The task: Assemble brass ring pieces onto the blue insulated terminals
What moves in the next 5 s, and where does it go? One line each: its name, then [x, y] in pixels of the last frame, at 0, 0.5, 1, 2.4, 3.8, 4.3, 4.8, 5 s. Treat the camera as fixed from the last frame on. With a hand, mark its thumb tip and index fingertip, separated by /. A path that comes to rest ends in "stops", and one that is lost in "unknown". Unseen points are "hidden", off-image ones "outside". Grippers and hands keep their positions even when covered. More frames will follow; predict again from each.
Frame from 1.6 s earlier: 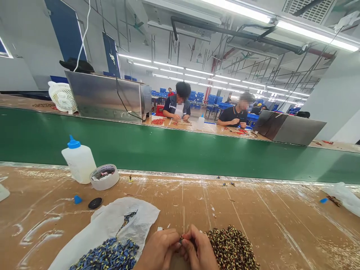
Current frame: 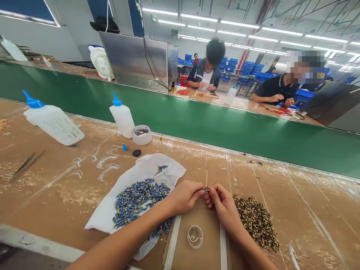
left hand: [203, 192]/[200, 199] [202, 194]/[203, 199] [159, 191]/[162, 186] [192, 181]/[190, 185] [201, 200]/[198, 199] [200, 192]/[197, 192] stops
right hand: [211, 188]/[207, 195] [203, 194]/[203, 196] [259, 166]/[263, 166] [254, 173]/[252, 175] [189, 231]/[190, 224] unknown

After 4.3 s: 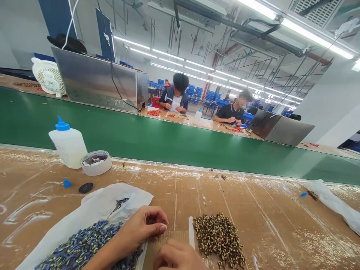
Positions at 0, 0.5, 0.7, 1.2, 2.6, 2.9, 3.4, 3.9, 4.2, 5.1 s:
thin wooden applicator stick: hidden hidden hidden outside [181, 229] [178, 231] [171, 229] [169, 230] [170, 231] [173, 227]
left hand: [169, 229]/[167, 229] [168, 231]/[167, 232] [168, 230]/[167, 231] [171, 233]/[170, 232] [177, 243]/[176, 243] [176, 244]/[176, 243] [174, 236]/[167, 240] [170, 238]/[164, 242] [169, 240]/[162, 243] [168, 237]/[165, 240]

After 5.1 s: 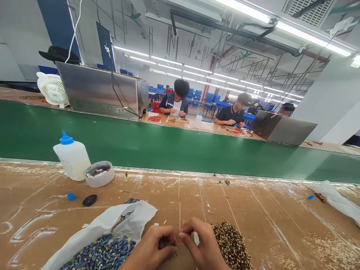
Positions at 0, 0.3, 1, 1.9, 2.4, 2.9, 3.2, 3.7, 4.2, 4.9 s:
thin wooden applicator stick: [178, 238] outside outside stops
blue insulated terminal: hidden hidden [175, 234] [182, 220] [182, 227] [182, 233] [181, 237] [183, 236] [177, 229] [177, 233]
small brass ring piece: hidden hidden hidden [198, 218] [185, 223] [185, 229] [184, 235] [185, 233] [180, 227] [179, 231]
left hand: [174, 250]/[170, 253] [178, 245]/[176, 245] [176, 236]/[175, 238] [183, 225]/[186, 223] [182, 229]/[184, 233] [178, 230]/[178, 239] [177, 235]/[178, 247] [181, 234]/[181, 243] [177, 230]/[175, 243] [174, 235]/[175, 246]
right hand: [183, 233]/[184, 239] [192, 269]/outside [200, 241]/[194, 237] [198, 221]/[197, 222] [186, 227]/[185, 225] [185, 232]/[186, 238] [185, 237]/[188, 246] [186, 235]/[188, 239] [180, 226]/[181, 230] [179, 232]/[181, 241]

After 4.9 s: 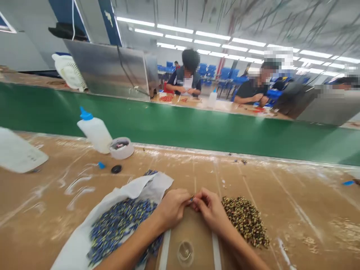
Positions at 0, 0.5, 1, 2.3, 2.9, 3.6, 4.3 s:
blue insulated terminal: [191, 200] [193, 201] [193, 195] [190, 198] [191, 197] [194, 199] [238, 161]
small brass ring piece: [193, 198] [195, 199] [195, 193] [191, 196] [192, 195] [196, 197] [240, 160]
left hand: [189, 201]/[189, 209] [189, 204]/[189, 210] [191, 200]/[191, 209] [190, 200]/[189, 210] [188, 199]/[189, 210] [194, 202]/[194, 210] [142, 234]/[147, 224]
right hand: [193, 198]/[195, 206] [195, 199]/[196, 206] [196, 195]/[196, 199] [191, 197]/[192, 199] [189, 198]/[193, 202] [197, 197]/[197, 200] [241, 158]/[240, 159]

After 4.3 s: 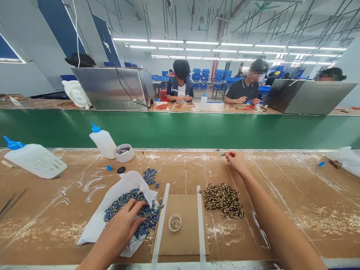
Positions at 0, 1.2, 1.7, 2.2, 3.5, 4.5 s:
thin wooden applicator stick: [176, 221] [176, 221] [176, 221] hidden [180, 217] [193, 187]
left hand: [143, 212]/[147, 207] [184, 177]/[180, 178] [181, 187]/[182, 185] [183, 193]/[183, 190] [188, 195]/[188, 193] [192, 197]/[190, 196]
right hand: [225, 152]/[225, 153] [200, 175]/[197, 173] [188, 201]/[187, 203] [175, 223]/[173, 223] [181, 209]/[182, 213] [195, 184]/[195, 184]

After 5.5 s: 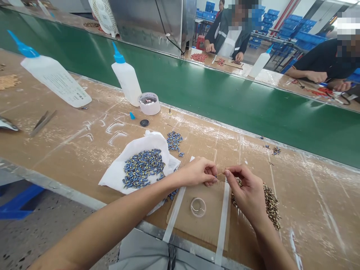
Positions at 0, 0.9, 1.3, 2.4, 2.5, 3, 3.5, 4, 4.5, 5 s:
thin wooden applicator stick: [222, 174] [224, 184] hidden hidden hidden [197, 202] stops
blue insulated terminal: [217, 178] [217, 180] hidden hidden hidden [214, 163] [215, 165] [216, 166] [216, 170] [216, 173]
small brass ring piece: hidden hidden hidden hidden hidden [226, 162] [219, 164] [220, 165] [220, 170] [219, 172]
left hand: [220, 183]/[216, 180] [219, 182]/[217, 180] [216, 176]/[214, 174] [212, 166]/[208, 166] [211, 164]/[208, 166] [212, 165]/[213, 168] [214, 168]/[214, 172] [215, 166]/[213, 170] [213, 168]/[213, 174] [214, 173]/[213, 179]
right hand: [226, 173]/[226, 175] [231, 183]/[229, 184] [201, 206]/[196, 206] [228, 170]/[224, 170] [227, 166]/[224, 167] [227, 163]/[223, 163] [221, 165]/[219, 167] [221, 167]/[219, 167] [221, 171]/[220, 175] [220, 173]/[221, 178]

